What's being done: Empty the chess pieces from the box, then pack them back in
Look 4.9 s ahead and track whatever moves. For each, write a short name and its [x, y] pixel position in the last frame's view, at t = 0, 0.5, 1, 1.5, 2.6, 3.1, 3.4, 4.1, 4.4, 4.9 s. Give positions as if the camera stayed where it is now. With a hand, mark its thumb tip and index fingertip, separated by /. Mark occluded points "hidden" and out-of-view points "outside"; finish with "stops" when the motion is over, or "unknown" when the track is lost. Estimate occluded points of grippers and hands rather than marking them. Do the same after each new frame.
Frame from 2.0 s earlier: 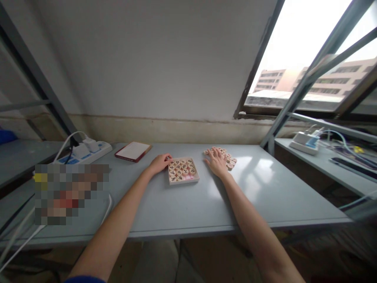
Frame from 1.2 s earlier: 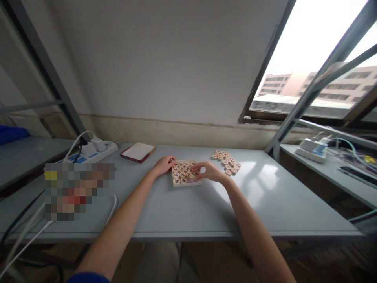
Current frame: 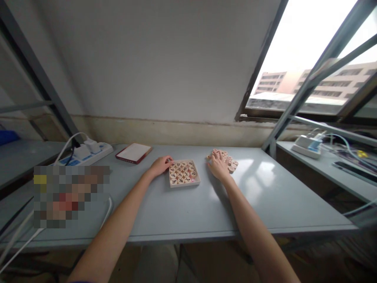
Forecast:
round wooden chess piece: hidden [197, 164] [194, 177] [203, 184] stops
round wooden chess piece: hidden hidden hidden hidden hidden hidden [208, 160] [186, 166] stops
right hand: [208, 163]/[209, 158] [198, 167]/[196, 163] [196, 181]/[193, 177] [206, 161]/[207, 155] [185, 169]/[181, 164] [213, 159]/[213, 154] [209, 158]/[209, 159] [189, 168]/[187, 164] stops

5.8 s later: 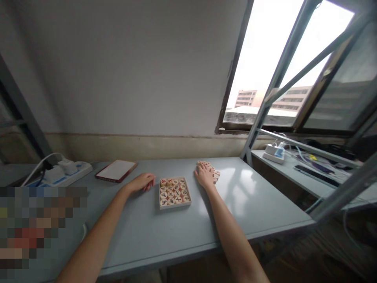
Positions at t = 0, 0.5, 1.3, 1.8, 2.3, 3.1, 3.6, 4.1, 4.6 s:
round wooden chess piece: hidden hidden [195, 169] [183, 171] [181, 175] [177, 175] stops
left hand: [158, 178]/[154, 186] [161, 191]/[155, 207] [165, 190]/[156, 202] [165, 187]/[161, 199] stops
right hand: [197, 171]/[197, 167] [196, 170]/[198, 161] [196, 169]/[193, 169] [184, 170]/[183, 166] [180, 174]/[181, 168] [179, 180]/[176, 170] [178, 179]/[177, 170] [179, 178]/[177, 170] [199, 165]/[198, 162]

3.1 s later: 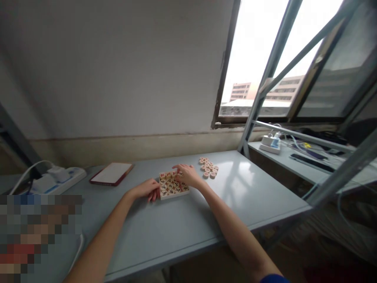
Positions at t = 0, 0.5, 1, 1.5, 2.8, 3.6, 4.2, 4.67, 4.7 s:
round wooden chess piece: hidden hidden hidden hidden hidden hidden [175, 174] [167, 180] [166, 180]
right hand: [176, 178]/[174, 169] [176, 177]/[175, 168] [177, 176]/[175, 168] [197, 161]/[195, 158] [182, 170]/[181, 165] [193, 177]/[191, 170] [173, 173]/[174, 173] [168, 182]/[166, 180] [167, 182]/[166, 181]

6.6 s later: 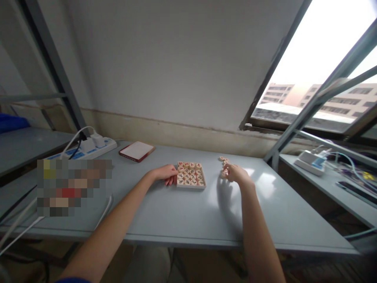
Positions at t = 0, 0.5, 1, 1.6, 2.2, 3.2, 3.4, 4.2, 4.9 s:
round wooden chess piece: [224, 173] [201, 165] [188, 169] stops
round wooden chess piece: hidden hidden hidden hidden hidden hidden [225, 165] [200, 171] [199, 170]
right hand: [226, 176]/[223, 171] [201, 166]/[202, 164] [188, 173]/[190, 167] [204, 167]/[204, 163] [198, 168]/[199, 165] [220, 162]/[217, 157] [227, 170]/[223, 163] [201, 172]/[201, 169] [200, 173]/[200, 168]

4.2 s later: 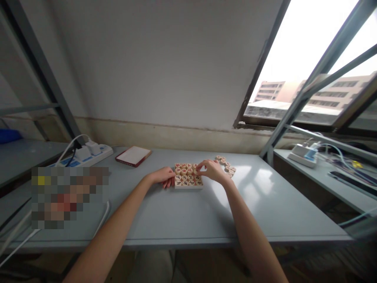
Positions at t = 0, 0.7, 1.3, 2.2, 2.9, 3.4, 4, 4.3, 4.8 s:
round wooden chess piece: hidden hidden hidden hidden [209, 163] [184, 170] [183, 172] [178, 175] [178, 175]
right hand: [197, 172]/[198, 169] [197, 172]/[197, 168] [198, 173]/[197, 169] [215, 163]/[217, 157] [211, 164]/[208, 162] [184, 174]/[182, 169] [184, 176]/[185, 175] [194, 166]/[193, 166] [213, 166]/[215, 164]

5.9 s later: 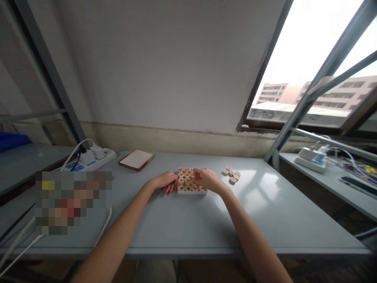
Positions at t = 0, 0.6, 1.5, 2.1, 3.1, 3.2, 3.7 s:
round wooden chess piece: hidden hidden [200, 172] [195, 179] stops
round wooden chess piece: hidden hidden hidden hidden [228, 170] [228, 171] [211, 172]
right hand: [194, 183]/[194, 177] [204, 173]/[204, 171] [203, 177]/[201, 172] [199, 180]/[195, 175] [231, 170]/[229, 170] [230, 170]/[229, 171] [211, 173]/[210, 168]

